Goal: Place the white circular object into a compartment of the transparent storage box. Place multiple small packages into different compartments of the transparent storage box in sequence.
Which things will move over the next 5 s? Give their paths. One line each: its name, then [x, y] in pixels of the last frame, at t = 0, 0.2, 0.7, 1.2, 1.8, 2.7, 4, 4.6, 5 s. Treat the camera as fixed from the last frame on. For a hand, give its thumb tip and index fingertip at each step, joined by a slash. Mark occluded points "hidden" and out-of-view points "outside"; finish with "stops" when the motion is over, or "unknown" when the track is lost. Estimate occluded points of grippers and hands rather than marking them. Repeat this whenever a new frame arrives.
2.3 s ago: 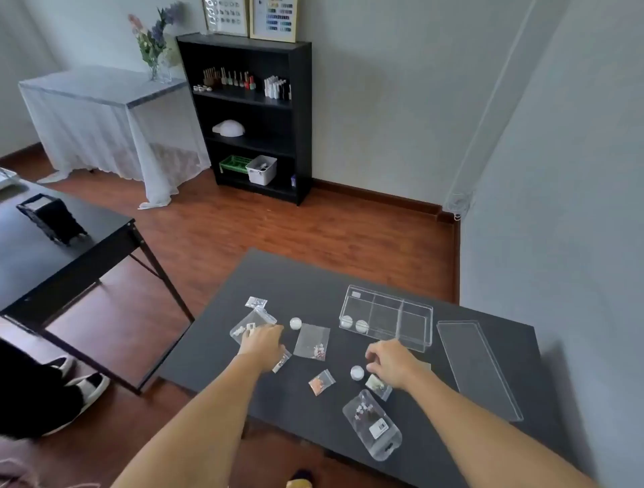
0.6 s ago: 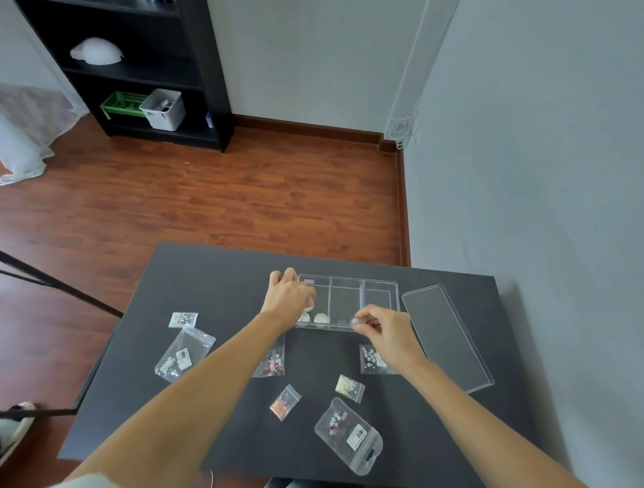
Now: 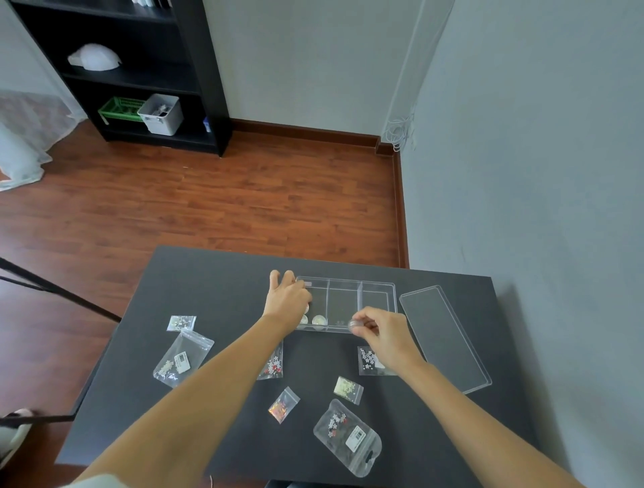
small round white jar: [355, 324] [351, 316] [317, 302] [318, 309] stops
small packet of orange beads: [284, 405] [284, 405] [284, 405] [284, 405] [284, 405] [296, 371] [338, 320] stops
small packet of pale yellow beads: [348, 389] [348, 389] [348, 389] [348, 389] [348, 389] [346, 384] [390, 369] [357, 305] [346, 316]
left hand: [291, 304]/[303, 305] [293, 298]/[303, 286] [284, 303]/[286, 315] [281, 305]/[291, 311] [290, 335]/[290, 322] [294, 370]/[302, 369] [333, 303]/[345, 303] [241, 366]/[242, 350] [229, 397]/[223, 374]
right hand: [352, 327]/[352, 322] [348, 318]/[348, 313] [321, 296]/[318, 297] [332, 302]/[324, 305] [352, 366]/[351, 358] [356, 387]/[350, 375] [398, 368]/[400, 369] [371, 305]/[364, 311] [351, 307]/[345, 317]

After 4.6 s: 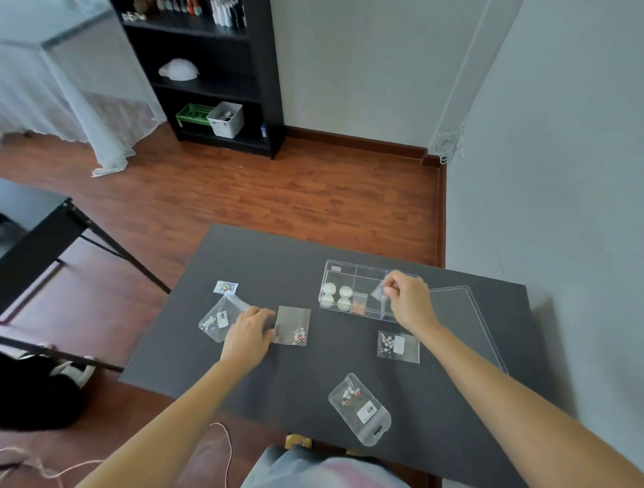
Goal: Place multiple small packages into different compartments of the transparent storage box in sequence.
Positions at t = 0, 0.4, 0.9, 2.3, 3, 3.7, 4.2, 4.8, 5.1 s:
small packet of pale yellow beads: [381, 290] [370, 302] [370, 304] stops
small packet of silver rhinestones: hidden [260, 347] [261, 346] [370, 299] stops
labelled clear bag of dark beads: [399, 347] [399, 347] [399, 347] [400, 346] [406, 341] [411, 289] [397, 301] stops
clear pouch with hang tab: [360, 409] [360, 409] [360, 409] [360, 409] [360, 409] [365, 413] [364, 404] [405, 297] [422, 282]
left hand: [271, 328]/[274, 316] [258, 355]/[255, 335] [255, 355]/[259, 350] [364, 290]/[370, 296] [370, 296]/[375, 284] [352, 421]/[373, 378] [355, 387]/[360, 385] [395, 303]/[393, 303] [388, 301]/[377, 280]
right hand: [394, 290]/[386, 295] [376, 293]/[369, 301] [392, 298]/[377, 294] [400, 351]/[428, 347] [417, 351]/[425, 354] [434, 289]/[429, 297] [412, 289]/[410, 292] [415, 287]/[412, 294] [431, 282]/[430, 285]

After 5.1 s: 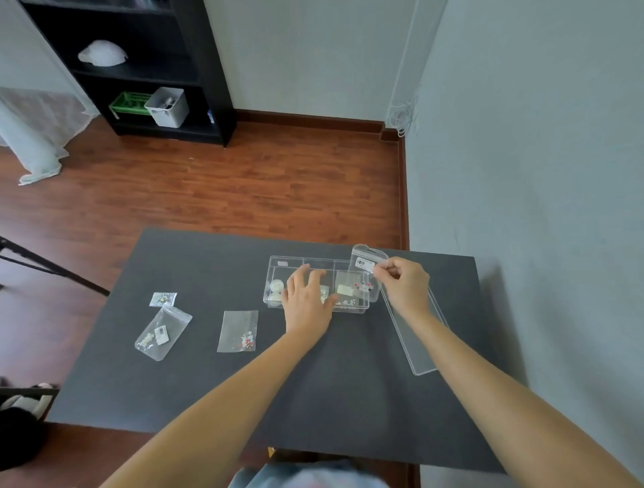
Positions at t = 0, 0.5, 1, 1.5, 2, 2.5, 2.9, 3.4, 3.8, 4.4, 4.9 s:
clear pouch with hang tab: [365, 271] [349, 282] [348, 285] [347, 286] [348, 289] [348, 289] [348, 289] [348, 289] hidden hidden hidden
clear zip pouch of white charms: [163, 333] [163, 333] [163, 333] [163, 333] [163, 333] [178, 329] [182, 336] [240, 292] [329, 278] [350, 287] [352, 286]
square clear bag of pink beads: [238, 331] [238, 331] [238, 331] [238, 331] [238, 331] [230, 334] [233, 337] [284, 335] [372, 300] [402, 298] [394, 300]
left hand: [334, 293]/[322, 272] [328, 297]/[301, 270] [329, 297]/[301, 270] [323, 295]/[301, 268] [180, 316]/[169, 301] [175, 347]/[167, 339] [171, 342]/[164, 342] [233, 298]/[224, 295] [315, 282]/[320, 275] [341, 282]/[346, 271] [340, 294]/[343, 270]
right hand: [375, 269]/[374, 272] [357, 283]/[363, 288] [349, 294]/[352, 275] [349, 282]/[348, 268] [257, 302]/[254, 297] [238, 344]/[235, 309] [240, 342]/[243, 320] [287, 346]/[288, 314] [364, 311]/[393, 288] [399, 309]/[413, 299] [392, 313]/[407, 297]

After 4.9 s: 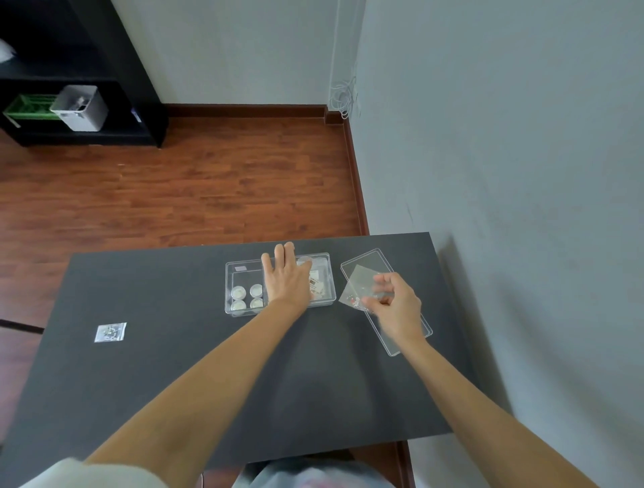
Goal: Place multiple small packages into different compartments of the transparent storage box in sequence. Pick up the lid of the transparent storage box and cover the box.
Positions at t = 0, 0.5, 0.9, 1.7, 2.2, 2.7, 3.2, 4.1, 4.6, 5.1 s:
square clear bag of pink beads: [361, 288] [346, 277] [315, 282] stops
tiny white packet of rhinestones: [110, 332] [110, 332] [110, 332] [110, 332] [110, 332] [116, 328] [192, 288] [287, 290] hidden hidden
left hand: [307, 290]/[306, 266] [294, 273]/[304, 264] [304, 285]/[307, 268] [291, 277]/[296, 263] [122, 335]/[119, 320] [121, 332]/[96, 335] [183, 294]/[185, 296] [276, 282]/[286, 278] [319, 251]/[323, 239] [357, 278]/[362, 256]
right hand: [361, 301]/[373, 283] [346, 282]/[347, 267] [317, 286]/[318, 266] [331, 290]/[324, 282] [302, 297]/[300, 272] [300, 299]/[300, 274] [295, 296]/[298, 275] [311, 296]/[330, 268] [346, 303]/[373, 277] [377, 338]/[416, 308]

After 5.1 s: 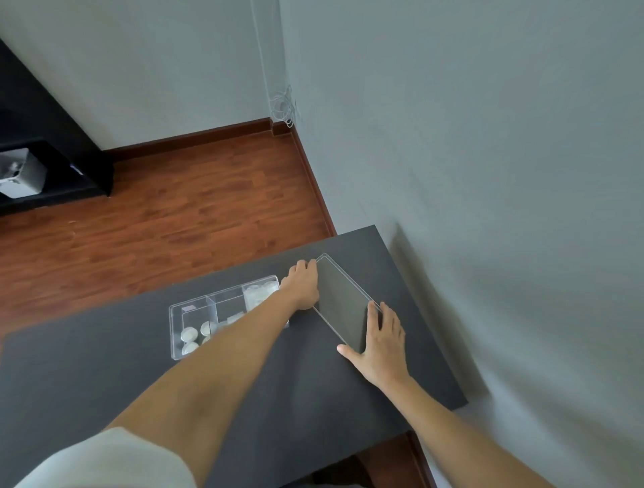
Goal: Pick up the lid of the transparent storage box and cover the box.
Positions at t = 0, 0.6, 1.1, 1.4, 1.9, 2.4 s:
transparent storage box lid: [345, 302] [316, 272] [241, 283] [222, 313] [222, 318] [223, 319]
left hand: [309, 290]/[311, 266] [264, 266]/[283, 244] [179, 296]/[181, 291] [160, 326]/[172, 334] [158, 342]/[155, 350] [158, 343]/[152, 349]
right hand: [339, 346]/[373, 305] [357, 300]/[352, 295] [294, 276]/[291, 277] [277, 295]/[284, 312] stops

